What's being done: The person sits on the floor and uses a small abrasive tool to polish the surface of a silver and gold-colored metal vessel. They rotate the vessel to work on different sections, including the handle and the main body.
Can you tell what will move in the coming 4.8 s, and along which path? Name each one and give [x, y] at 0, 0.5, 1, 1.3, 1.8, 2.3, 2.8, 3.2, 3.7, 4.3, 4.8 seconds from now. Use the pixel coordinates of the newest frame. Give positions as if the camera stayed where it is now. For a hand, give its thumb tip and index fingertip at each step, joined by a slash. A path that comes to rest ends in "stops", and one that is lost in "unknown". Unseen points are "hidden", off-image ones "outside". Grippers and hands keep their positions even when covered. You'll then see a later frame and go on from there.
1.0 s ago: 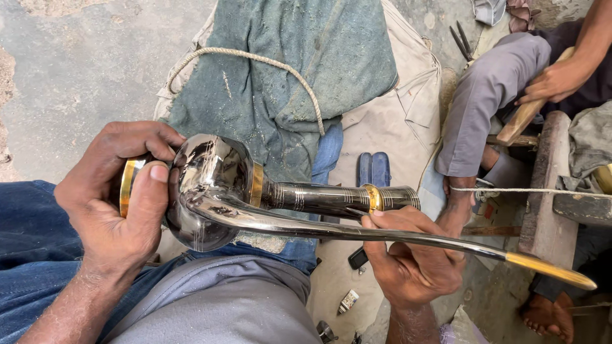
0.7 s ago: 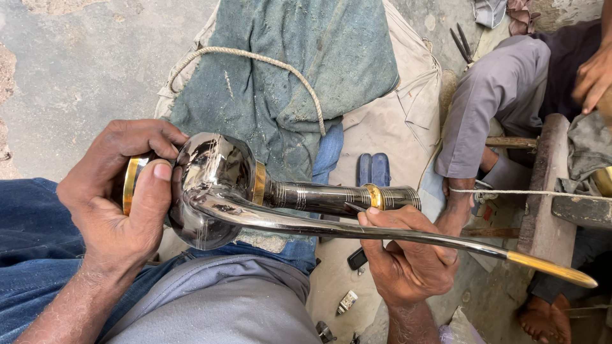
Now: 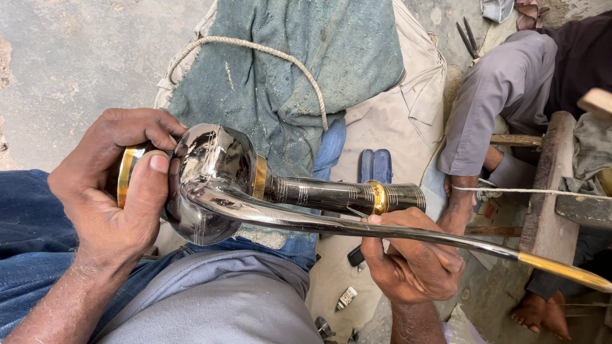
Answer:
left hand: [161, 151]/[168, 138] [165, 151]/[170, 138] [173, 143]/[179, 128] [200, 85]/[211, 70] [220, 94]/[232, 88] [227, 93]/[240, 90] [235, 92]/[248, 85] [236, 92]/[248, 87] [235, 94]/[246, 87] [233, 94]/[247, 87] [240, 90]/[253, 84]
right hand: [371, 220]/[381, 223] [377, 214]/[383, 212] [369, 207]/[381, 201] [366, 178]/[377, 175] [362, 191]/[375, 189] [366, 186]/[376, 181] [367, 191]/[377, 191] [364, 195]/[374, 194] [362, 196]/[371, 196] [370, 188]/[380, 185] [362, 198]/[372, 198]

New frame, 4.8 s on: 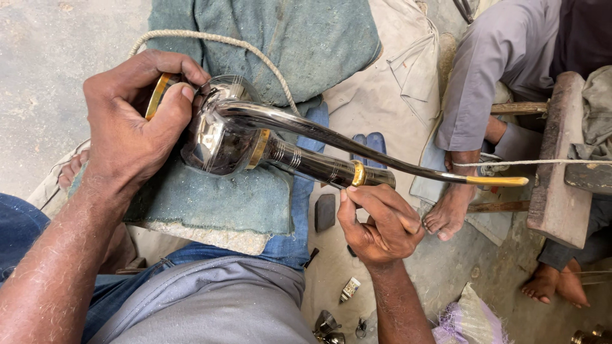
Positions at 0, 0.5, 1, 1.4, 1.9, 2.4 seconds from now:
right hand: [344, 191]/[354, 191] [358, 181]/[367, 174] [355, 186]/[366, 181] [347, 195]/[357, 193] [365, 187]/[376, 180] [363, 192]/[374, 184]

